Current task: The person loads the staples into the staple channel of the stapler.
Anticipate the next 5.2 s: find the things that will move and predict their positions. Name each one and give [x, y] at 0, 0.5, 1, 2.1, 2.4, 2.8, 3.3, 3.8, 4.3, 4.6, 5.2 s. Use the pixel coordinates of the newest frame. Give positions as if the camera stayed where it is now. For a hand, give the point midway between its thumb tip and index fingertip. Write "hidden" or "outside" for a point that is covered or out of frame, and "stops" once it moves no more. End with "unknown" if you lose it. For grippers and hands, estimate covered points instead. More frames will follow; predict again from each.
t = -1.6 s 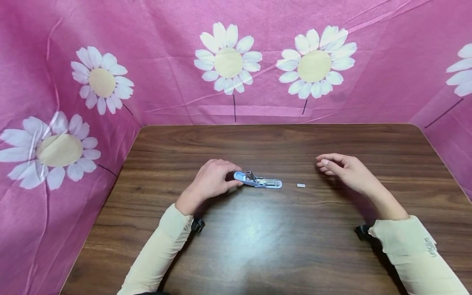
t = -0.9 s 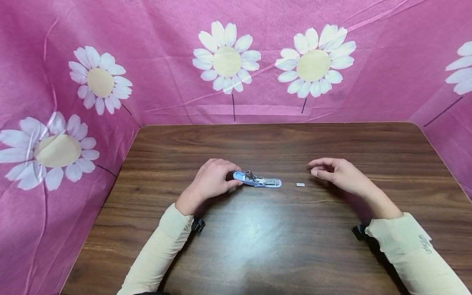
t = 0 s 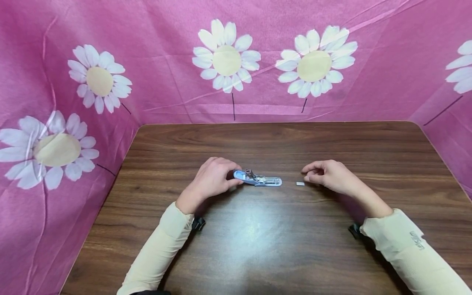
silver strip of staples: [300, 184] [300, 184] [299, 184] [299, 183] [298, 184] [298, 183] [297, 183] [297, 179] [299, 172] [301, 164] [300, 159]
right hand: [310, 176] [307, 180] [307, 184] [306, 185] [306, 185] [305, 186] [305, 186] [306, 180] [306, 171] [307, 165] [305, 159]

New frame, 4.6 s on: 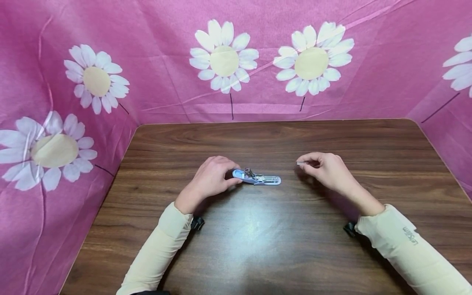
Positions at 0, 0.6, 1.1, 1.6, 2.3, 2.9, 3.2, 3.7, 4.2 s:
silver strip of staples: [299, 163] [298, 158] [293, 156] [292, 155] [290, 155] [285, 158] [281, 159] [279, 161] [276, 164]
right hand: [305, 164] [303, 157] [299, 157] [299, 155] [297, 155] [290, 158] [287, 159] [283, 162] [280, 165]

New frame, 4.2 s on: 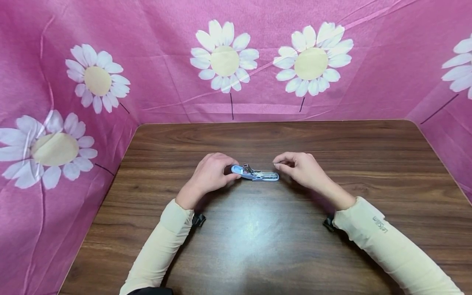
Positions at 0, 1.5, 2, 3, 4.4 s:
silver strip of staples: [275, 164] [270, 170] [269, 171] stops
right hand: [280, 165] [275, 172] stops

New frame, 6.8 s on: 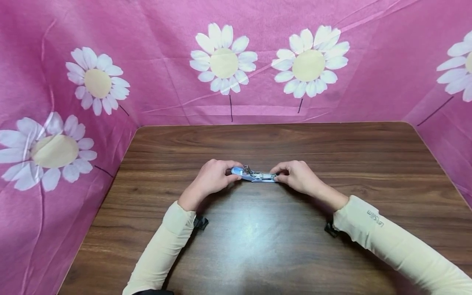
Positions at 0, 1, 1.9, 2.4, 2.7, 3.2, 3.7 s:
small light blue stapler: [254, 176] [264, 172] [269, 173] [271, 174] [272, 175] [270, 175] [269, 172]
left hand: [247, 173] [273, 165] [281, 174] [277, 180] [277, 180] [278, 179] [280, 175]

